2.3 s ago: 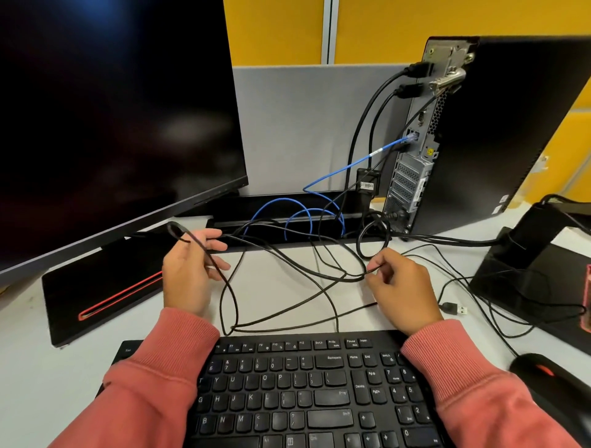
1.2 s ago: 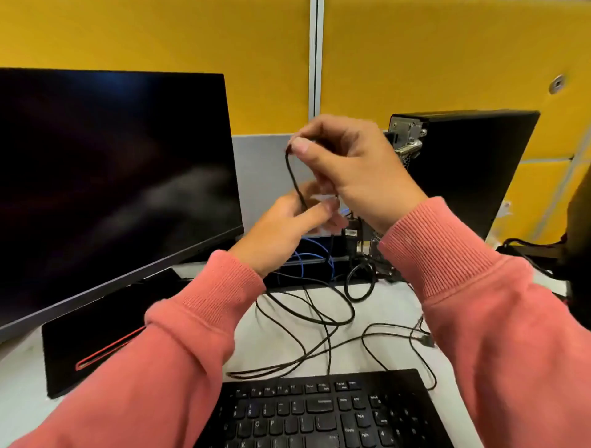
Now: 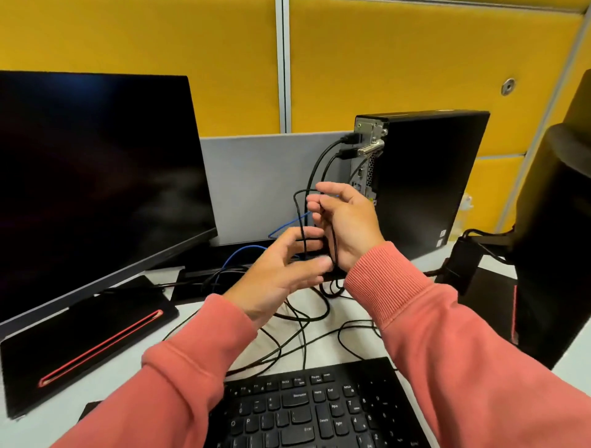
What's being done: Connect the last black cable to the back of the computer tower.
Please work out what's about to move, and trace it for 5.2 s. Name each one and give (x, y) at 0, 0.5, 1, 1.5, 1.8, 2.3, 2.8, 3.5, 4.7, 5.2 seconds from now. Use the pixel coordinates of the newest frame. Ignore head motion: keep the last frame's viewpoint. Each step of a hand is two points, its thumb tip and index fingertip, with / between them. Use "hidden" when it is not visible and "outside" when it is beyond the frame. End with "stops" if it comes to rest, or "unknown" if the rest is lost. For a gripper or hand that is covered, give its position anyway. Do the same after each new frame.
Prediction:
thin black keyboard USB cable: (301, 217) (292, 220) (243, 212) (241, 253) (239, 254) (223, 247) (254, 317) stops
thin black mouse USB cable: (349, 328) (349, 328) (349, 328) (349, 328) (339, 333) (340, 323) (347, 313) (286, 249) (288, 290) (374, 287)
left hand: (327, 261)/(322, 237) (332, 270)/(317, 219) (230, 197)/(241, 180) (202, 227)/(232, 223) (207, 237)/(232, 229) (196, 235)/(206, 213) (221, 268)/(222, 242) (286, 190)/(300, 213) (218, 230)/(194, 171) (325, 306)/(325, 311)
right hand: (321, 202)/(316, 188) (314, 198)/(315, 181) (291, 303)/(284, 293) (374, 303)/(368, 290) (362, 325)/(358, 325) (385, 330)/(372, 329) (388, 293)/(381, 290) (335, 239)/(324, 204) (420, 247)/(409, 240) (435, 242)/(432, 238)

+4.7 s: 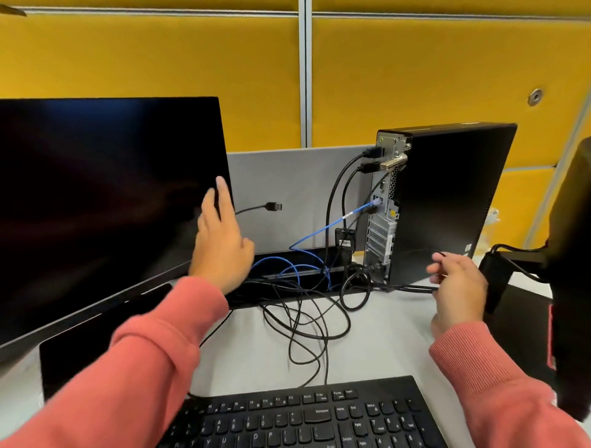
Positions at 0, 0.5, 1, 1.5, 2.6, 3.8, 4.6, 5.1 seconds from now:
thin black keyboard USB cable: (295, 337) (295, 337) (295, 337) (295, 337) (295, 337) (295, 337) (291, 350) (274, 356)
thin black mouse USB cable: (319, 305) (399, 305) (382, 299) (377, 289) (376, 279) (410, 300) (385, 310) (375, 314)
left hand: (242, 241)/(221, 185) (346, 320)/(346, 325) (333, 240)/(330, 252) (318, 229)/(308, 245) (331, 208)/(319, 224) (294, 266)/(299, 254) (325, 334)/(305, 314) (298, 349)/(288, 336)
right hand: (446, 262)/(434, 255) (462, 258)/(459, 253) (376, 258)/(370, 270) (382, 269)/(400, 225) (325, 217)/(313, 223) (445, 199)/(437, 206) (407, 252)/(383, 237) unknown

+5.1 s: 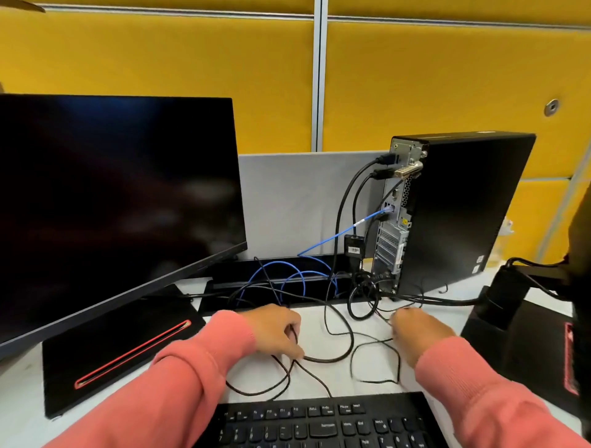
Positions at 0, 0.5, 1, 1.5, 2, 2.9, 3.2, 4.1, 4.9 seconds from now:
thin black keyboard USB cable: (282, 367) (281, 349) (249, 342) (242, 323) (309, 331) (320, 331) (296, 315) (203, 231) (266, 173)
left hand: (303, 358)/(293, 343) (281, 316)/(278, 311) (208, 304)/(218, 283) (199, 310)/(206, 295) (214, 339)/(230, 333) (222, 311)/(237, 313) (217, 291)/(224, 274) (189, 197)/(204, 181) (278, 267)/(282, 223)

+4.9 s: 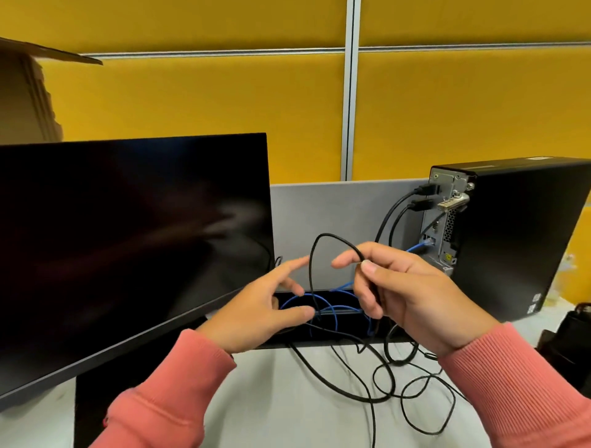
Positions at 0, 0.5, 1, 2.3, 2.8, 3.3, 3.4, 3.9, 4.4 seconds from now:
thin black keyboard USB cable: (319, 240) (351, 216) (380, 187) (363, 226) (370, 228) (368, 259) (373, 255) (379, 253) (367, 272)
left hand: (311, 308)/(316, 260) (293, 257)/(283, 275) (308, 179)/(305, 208) (298, 257)/(307, 233) (317, 247)/(324, 219) (369, 262)/(378, 247) (375, 254)/(388, 246) (377, 246)/(388, 267) (367, 258)/(386, 278)
right hand: (362, 264)/(334, 266) (444, 219)/(427, 218) (450, 258)/(427, 258) (343, 329)/(338, 305) (351, 313)/(349, 295) (381, 246)/(379, 238) (392, 238)/(390, 234) (396, 253)/(395, 253) (428, 246)/(422, 238)

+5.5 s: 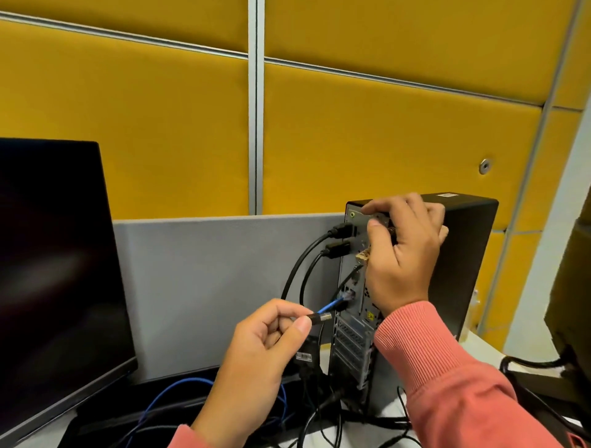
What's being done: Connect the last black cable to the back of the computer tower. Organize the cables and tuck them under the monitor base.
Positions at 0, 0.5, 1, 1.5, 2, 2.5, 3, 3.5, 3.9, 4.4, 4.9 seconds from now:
thin black keyboard USB cable: (300, 323) (305, 322) (259, 266) (290, 315) (298, 313) (304, 314) (297, 322) (234, 374) stops
left hand: (305, 318)/(317, 322) (317, 320)/(328, 310) (261, 260)/(277, 254) (318, 289)/(321, 291) (323, 288)/(325, 291) (329, 291)/(330, 294) (334, 289)/(335, 290) (279, 296)/(290, 299) (190, 435)/(207, 399) outside outside/(169, 405)
right hand: (376, 217)/(363, 213) (380, 223)/(368, 215) (379, 229)/(368, 218) (378, 231)/(368, 218) (379, 230)/(369, 217) (380, 229)/(370, 217) (375, 232)/(368, 218) (373, 234)/(371, 221) (370, 268)/(363, 222) outside outside/(210, 407)

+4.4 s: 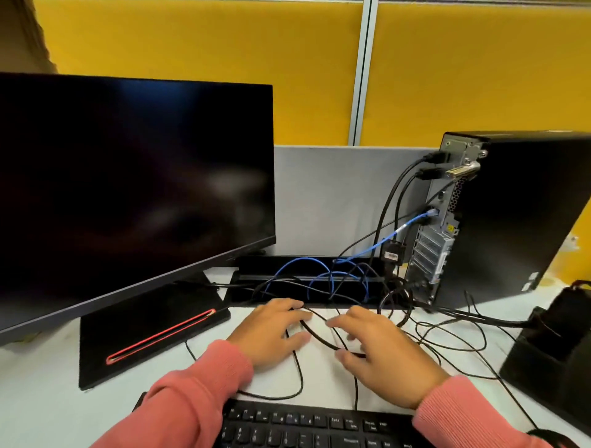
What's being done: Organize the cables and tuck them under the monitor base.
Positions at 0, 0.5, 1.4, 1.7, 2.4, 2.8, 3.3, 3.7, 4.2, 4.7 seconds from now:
blue ethernet cable: (340, 261) (340, 261) (335, 258) (337, 261) (339, 260) (337, 258) (337, 262) (337, 297) (335, 290) (334, 282)
thick black monitor cable: (325, 343) (325, 343) (327, 339) (321, 330) stops
left hand: (310, 332)/(313, 309) (288, 290)/(291, 273) (299, 283)/(301, 259) (301, 285)/(308, 260) (305, 290)/(311, 288) (306, 291)/(315, 276) (308, 291)/(316, 284) (302, 286)/(314, 270) (287, 277)/(286, 278) (273, 280)/(279, 283)
right hand: (333, 344)/(322, 318) (307, 306)/(317, 277) (345, 302)/(327, 300) (347, 291)/(337, 263) (326, 288)/(330, 302) (324, 283)/(335, 286) (330, 294)/(331, 279) (334, 296)/(326, 296) (324, 283)/(329, 294) (320, 289)/(326, 295)

